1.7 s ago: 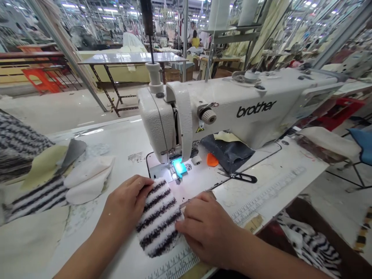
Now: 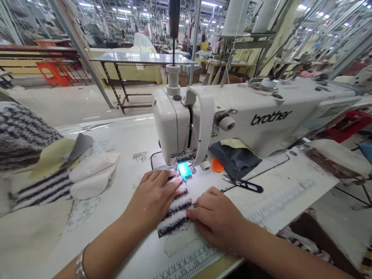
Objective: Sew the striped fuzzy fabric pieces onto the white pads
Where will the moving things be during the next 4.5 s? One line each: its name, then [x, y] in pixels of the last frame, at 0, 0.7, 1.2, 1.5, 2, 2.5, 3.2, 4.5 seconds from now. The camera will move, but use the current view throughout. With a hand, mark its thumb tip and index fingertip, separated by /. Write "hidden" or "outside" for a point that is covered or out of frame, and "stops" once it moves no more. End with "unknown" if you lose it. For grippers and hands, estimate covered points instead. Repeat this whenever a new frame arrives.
striped fuzzy fabric piece with white backing: [176, 208] [176, 195] [172, 184] [170, 180] [168, 178] [172, 180] [161, 190] [173, 191]
left hand: [179, 189]/[183, 183] [181, 201]/[185, 199] [174, 182]/[178, 181] [173, 186]/[178, 189] [174, 181]/[176, 185] [174, 174]/[169, 179] [146, 194]/[145, 197] [170, 181]/[178, 180]
right hand: [196, 215]/[189, 218] [197, 218]/[196, 221] [186, 197]/[184, 196] [186, 193]/[183, 193] [188, 186]/[182, 186] [189, 185]/[184, 187] [187, 194]/[184, 194] [187, 190]/[181, 188]

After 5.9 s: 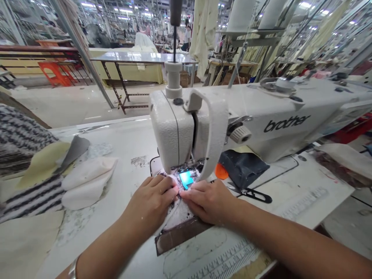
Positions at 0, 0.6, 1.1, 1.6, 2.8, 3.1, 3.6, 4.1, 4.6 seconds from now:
striped fuzzy fabric piece with white backing: [175, 201] [171, 207] [171, 203] [170, 200] [176, 195] [176, 197] [177, 196] [177, 199] [170, 181]
left hand: [175, 193]/[180, 193] [169, 188]/[174, 190] [169, 222]/[170, 229] [182, 223]/[183, 221] [179, 207]/[184, 198] [178, 204]/[184, 194] [176, 203]/[182, 190] [176, 203]/[183, 189] [177, 196]/[184, 194]
right hand: [188, 197]/[183, 198] [191, 203]/[188, 204] [185, 219]/[190, 222] [189, 217]/[190, 222] [190, 217]/[195, 219] [189, 214]/[193, 216] [188, 212]/[193, 214] [189, 211]/[193, 214] [186, 201]/[191, 202]

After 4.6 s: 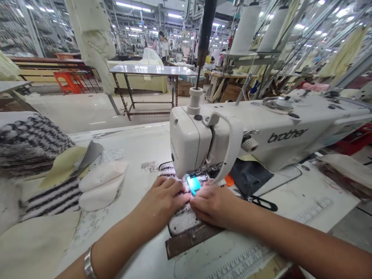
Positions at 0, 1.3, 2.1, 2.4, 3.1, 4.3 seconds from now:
striped fuzzy fabric piece with white backing: [179, 186] [171, 174] [168, 246] outside [192, 259] outside
left hand: [186, 201]/[192, 199] [179, 180]/[175, 189] [157, 225]/[162, 227] [154, 251]/[162, 250] outside/[178, 278] outside/[161, 261]
right hand: [195, 206]/[199, 208] [195, 204]/[195, 204] [200, 249]/[195, 194] [207, 264]/[201, 198] [201, 272]/[201, 258] outside/[202, 226]

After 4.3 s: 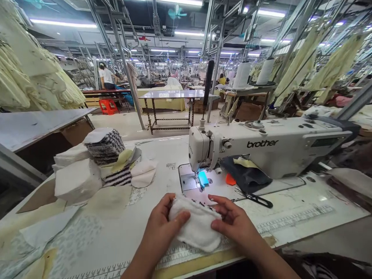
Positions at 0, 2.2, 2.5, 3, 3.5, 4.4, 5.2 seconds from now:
striped fuzzy fabric piece with white backing: [196, 224] [216, 247] outside [216, 221] [201, 221] [207, 232] [213, 225]
left hand: [189, 208]/[182, 204] [215, 246]/[221, 242] outside [197, 216]/[192, 216] [208, 221]/[193, 201] [208, 227]/[199, 225] [200, 239]/[206, 233]
right hand: [212, 223]/[207, 198] [209, 205]/[205, 207] [195, 216]/[191, 218] [229, 213]/[228, 209] [235, 224]/[216, 202] [213, 220]/[212, 219] [208, 240]/[211, 193]

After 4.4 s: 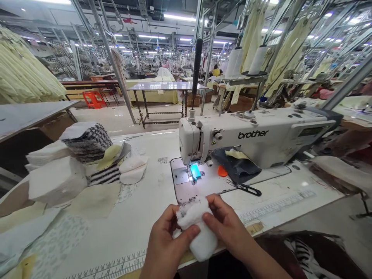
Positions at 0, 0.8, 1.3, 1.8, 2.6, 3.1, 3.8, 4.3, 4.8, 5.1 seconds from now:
striped fuzzy fabric piece with white backing: [198, 226] [204, 218] [204, 220] [202, 228] [189, 213] [195, 215] [189, 224] [191, 226] stops
black thread snips: [247, 189] [247, 189] [247, 189] [247, 189] [247, 189] [247, 189] [243, 191] [246, 196] [220, 216] [215, 219]
left hand: [198, 221]/[190, 220] [191, 232]/[197, 226] [188, 231]/[196, 225] [195, 235]/[193, 237] [179, 244]/[185, 227] [190, 216]/[190, 194] [198, 221]/[192, 221] [199, 221]/[198, 215] [204, 215]/[194, 208] [207, 217]/[195, 210]
right hand: [203, 213]/[203, 212] [199, 233]/[202, 187] [205, 227]/[207, 201] [208, 200]/[208, 184] [214, 219]/[202, 213] [228, 206]/[220, 201] [243, 191]/[237, 190] [240, 196]/[237, 191] [222, 214]/[212, 218] [217, 216]/[217, 227]

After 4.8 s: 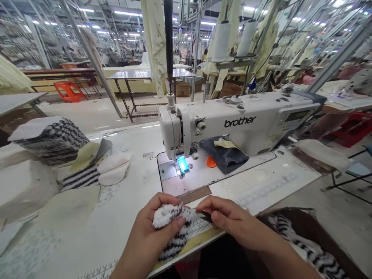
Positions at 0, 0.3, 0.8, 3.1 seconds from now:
black thread snips: [205, 213] [198, 217] [196, 216] [213, 183]
thin off-white rounded fabric piece: [114, 163] [114, 163] [114, 163] [163, 202]
left hand: [187, 215]/[177, 207] [190, 216]/[179, 209] [188, 218]/[178, 213] [166, 235]/[170, 221]
right hand: [207, 211]/[197, 215] [200, 214]/[201, 224] [196, 214]/[205, 223] [232, 215]/[223, 208]

